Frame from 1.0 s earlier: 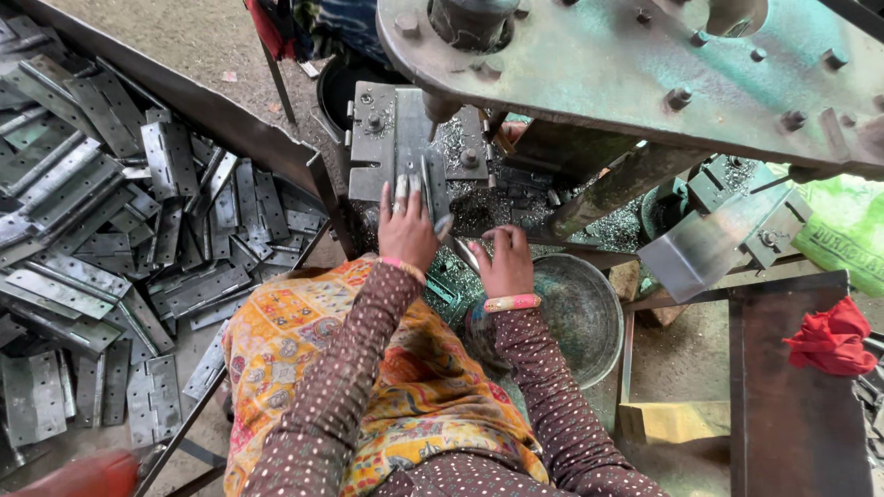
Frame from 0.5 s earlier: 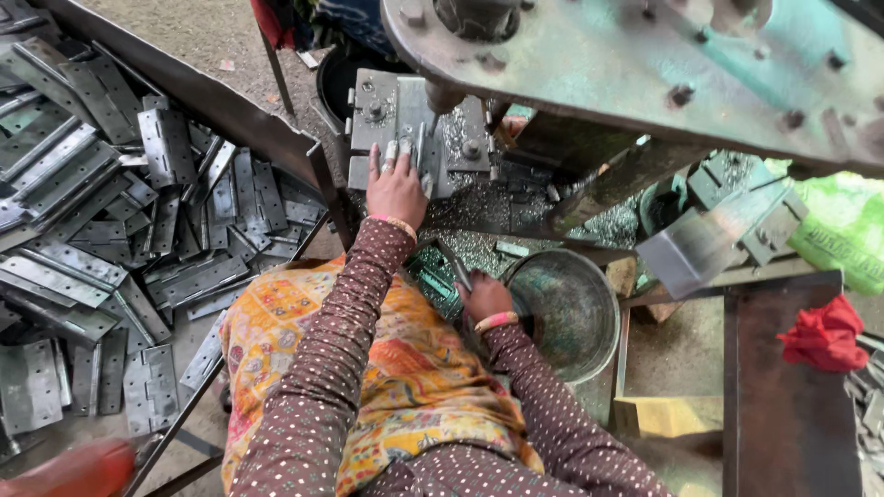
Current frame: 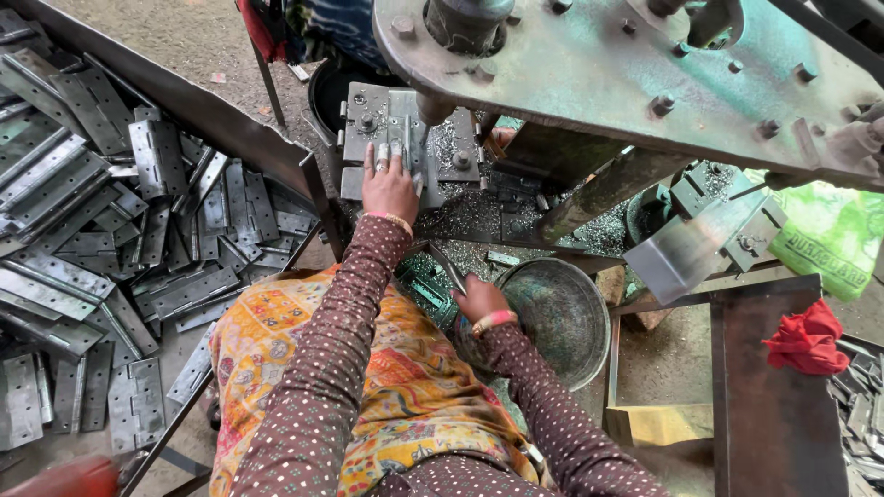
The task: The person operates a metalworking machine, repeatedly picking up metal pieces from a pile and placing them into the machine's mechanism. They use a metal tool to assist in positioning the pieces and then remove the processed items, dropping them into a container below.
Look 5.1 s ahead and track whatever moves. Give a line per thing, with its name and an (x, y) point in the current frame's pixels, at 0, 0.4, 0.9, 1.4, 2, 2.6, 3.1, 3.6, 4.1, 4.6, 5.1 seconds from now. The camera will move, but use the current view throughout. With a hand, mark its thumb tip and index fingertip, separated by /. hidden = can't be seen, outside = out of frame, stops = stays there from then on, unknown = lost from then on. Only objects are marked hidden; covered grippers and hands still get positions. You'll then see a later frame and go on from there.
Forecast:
steel hinge: (406, 141) (404, 148) (409, 142) (407, 132) (407, 118) stops
steel hinge: hidden hidden hidden hidden hidden hidden hidden (173, 185) (391, 179) (409, 190) (410, 168)
left hand: (419, 178)/(400, 166) (410, 184)/(399, 174) (415, 190)/(401, 177) (417, 177)/(404, 175) (416, 163)/(410, 156) (261, 220)/(241, 213) (206, 167)/(200, 163) (185, 194)/(168, 182) (410, 204)/(400, 180) (424, 219)/(402, 207) (414, 193)/(401, 175)

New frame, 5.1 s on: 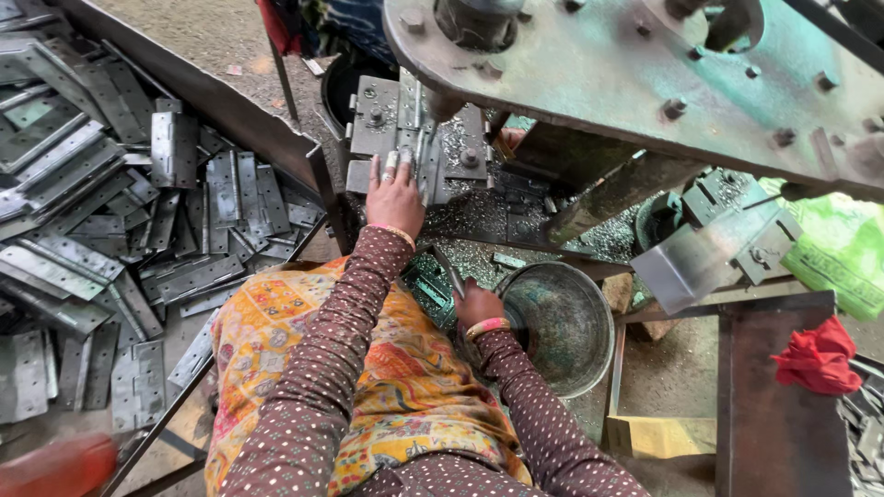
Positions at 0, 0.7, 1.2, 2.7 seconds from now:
steel hinge: (418, 162) (416, 152) (417, 128) (441, 194)
metal lever handle: (449, 271) (448, 277) (449, 264) (465, 253)
left hand: (421, 187)/(409, 168) (420, 189)/(413, 160) (424, 166)/(412, 156) (431, 207)/(427, 198)
right hand: (457, 288)/(469, 288) (454, 292)/(468, 287) (455, 292)/(470, 287) (474, 236)/(500, 229)

